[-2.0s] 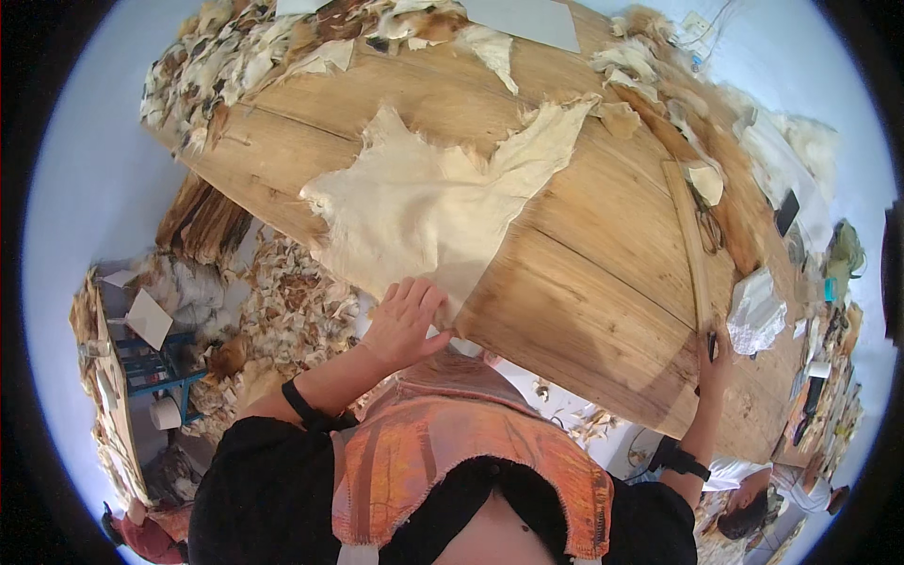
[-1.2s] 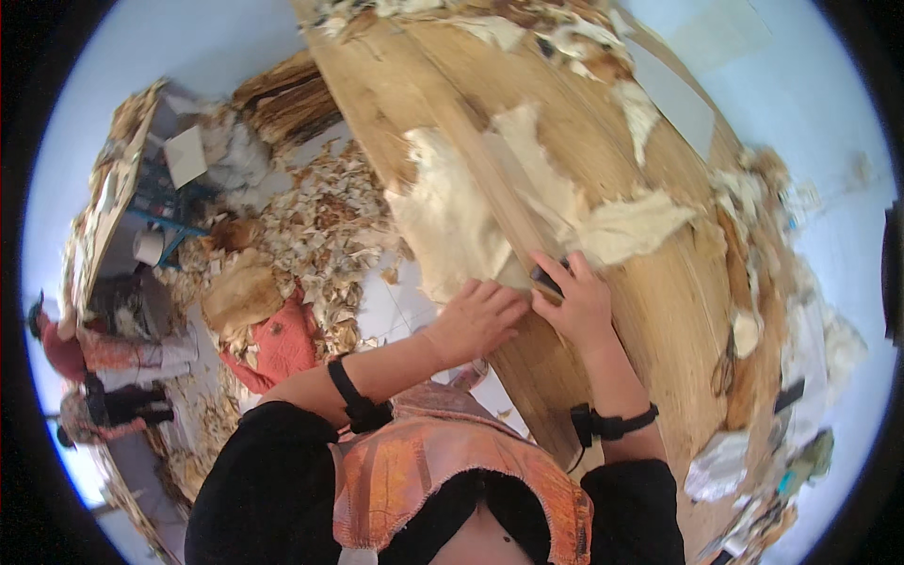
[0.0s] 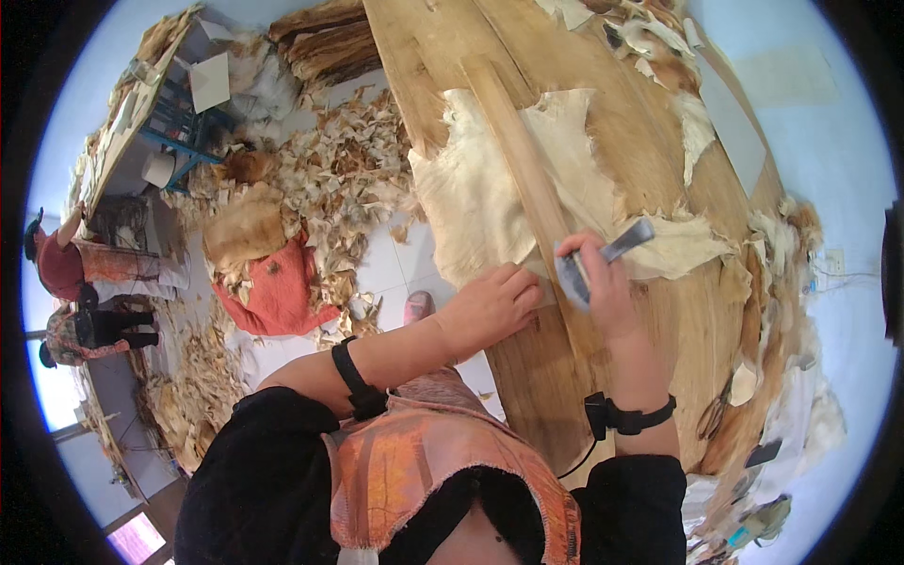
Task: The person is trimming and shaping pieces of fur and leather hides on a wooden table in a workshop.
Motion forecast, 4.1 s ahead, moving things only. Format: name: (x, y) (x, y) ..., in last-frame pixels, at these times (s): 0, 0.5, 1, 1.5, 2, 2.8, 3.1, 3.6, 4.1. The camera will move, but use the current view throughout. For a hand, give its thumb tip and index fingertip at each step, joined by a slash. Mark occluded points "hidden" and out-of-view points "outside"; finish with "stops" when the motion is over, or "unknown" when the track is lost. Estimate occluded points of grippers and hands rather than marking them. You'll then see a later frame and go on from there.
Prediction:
long wooden straightedge: (531, 191) (531, 180) (525, 166) (519, 158) (498, 107) hidden hidden (521, 175) (677, 351)
dark-handled fur knife: (590, 263) (569, 280) (566, 273) (544, 214) (516, 136) (500, 83) (499, 77) (568, 203) (630, 433)
broad cream hide with golden fur: (473, 205) (473, 203) (474, 205) (472, 207) (462, 196) (365, 38) (387, 17) (449, 8) (458, 1)
left hand: (527, 321)/(539, 297) (535, 304)/(533, 295) (530, 305)/(535, 295) (524, 302)/(527, 295) (470, 268)/(479, 271) outside outside outside (534, 223)/(560, 224)
right hand: (593, 241)/(571, 248) (556, 272)/(546, 264) (555, 266)/(541, 256) (536, 210)/(524, 205) (507, 136)/(499, 139) (484, 99)/(488, 107) (470, 89)/(481, 102) (544, 213)/(555, 203) (610, 422)/(637, 413)

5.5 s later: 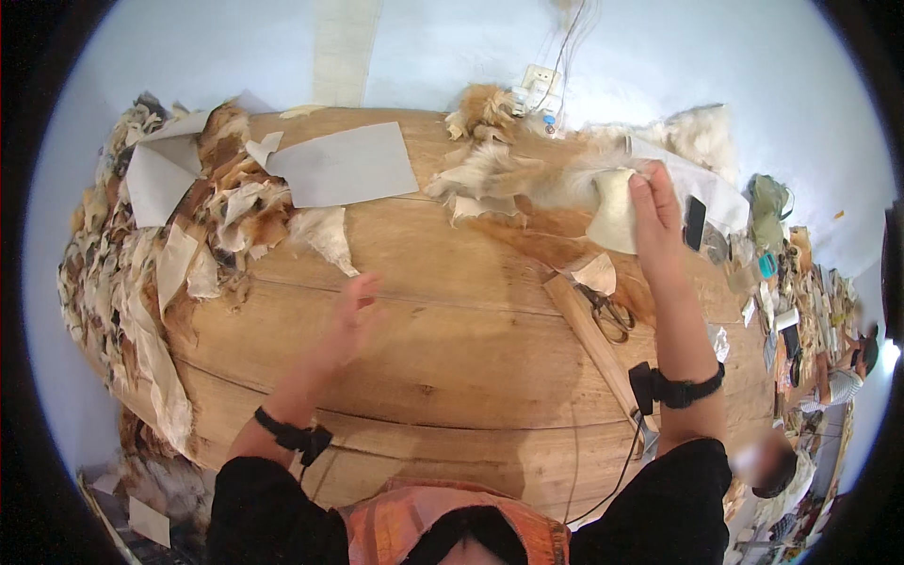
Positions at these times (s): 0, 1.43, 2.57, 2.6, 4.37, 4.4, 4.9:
long ivory hide with grey-white fur: (544, 186) (418, 424) (399, 426) (395, 429) (395, 386) (395, 388) (374, 387)
left hand: (386, 316)/(379, 272) (391, 451)/(372, 401) (274, 425)/(266, 408) (284, 428)/(275, 406) (360, 379)/(358, 341) (356, 379)/(353, 340) (193, 361)/(163, 340)
right hand: (632, 180)/(627, 175) (454, 451)/(450, 418) (339, 412)/(328, 379) (340, 410)/(332, 376) (481, 392)/(495, 358) (482, 394)/(497, 360) (502, 395)/(513, 362)

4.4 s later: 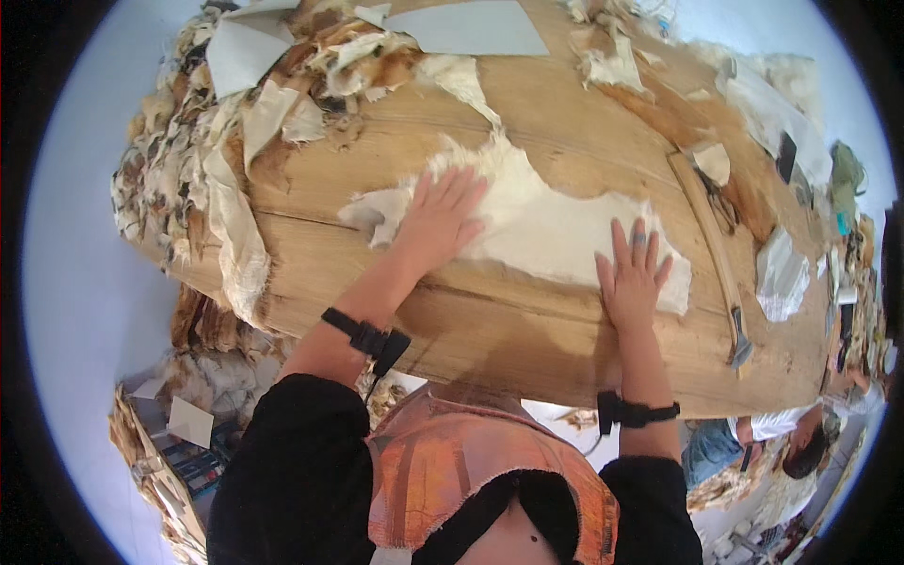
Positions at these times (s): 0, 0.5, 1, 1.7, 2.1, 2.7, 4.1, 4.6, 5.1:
broad cream hide with golden fur: (237, 237) (224, 215) (239, 217) (277, 259) (426, 303) (425, 366) (509, 328) (508, 352) (477, 359)
left hand: (472, 227)/(476, 184) (272, 221)/(240, 199) (291, 236)/(277, 204) (253, 204)/(253, 196) (366, 269)/(371, 247) (376, 328)/(375, 316) (513, 373)/(539, 326) (469, 372)/(490, 326) (422, 369)/(447, 325)
right hand: (601, 258)/(619, 224) (616, 265)/(631, 231) (474, 308)/(488, 246) (418, 283)/(420, 260) (555, 338)/(557, 324) (505, 357)/(515, 351) (594, 299)/(600, 304) (582, 338)/(591, 341) (584, 328)/(588, 325)

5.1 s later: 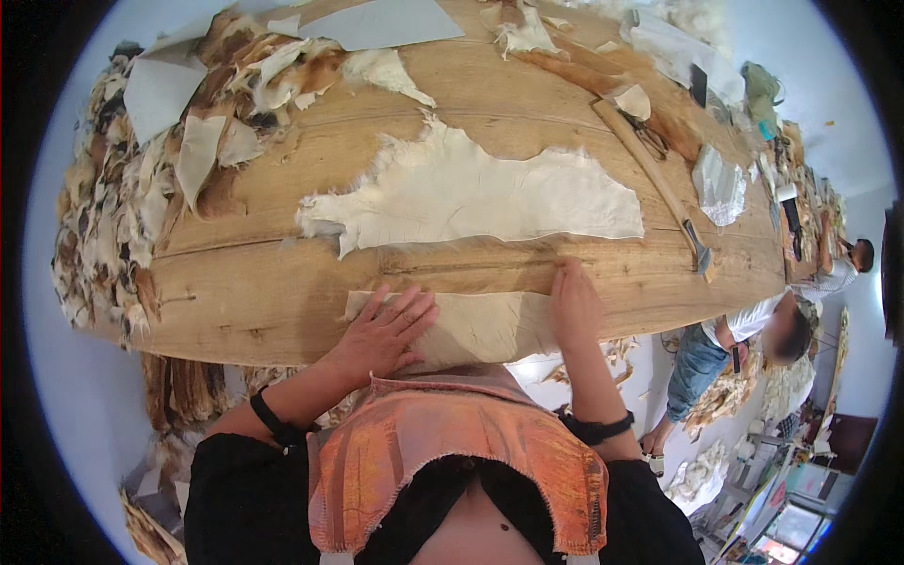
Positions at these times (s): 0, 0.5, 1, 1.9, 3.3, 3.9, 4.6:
dark-handled fur knife: (699, 250) (699, 250) (699, 250) (699, 250) (699, 250) (684, 230) (490, 175)
broad cream hide with golden fur: (473, 328) (493, 305) (482, 312) (488, 306) (530, 220) (519, 231) (531, 219)
left hand: (419, 359)/(432, 307) (422, 344)/(437, 305) (409, 317)/(404, 283) (400, 309)/(379, 300) (449, 344)/(455, 322) (468, 260)/(464, 228) (446, 174)/(441, 178)
right hand: (559, 273)/(561, 269) (568, 226)/(564, 216) (562, 239)/(565, 236) (569, 232)/(569, 229) (571, 129)/(568, 111) (682, 234)/(688, 223) (483, 160)/(468, 165)

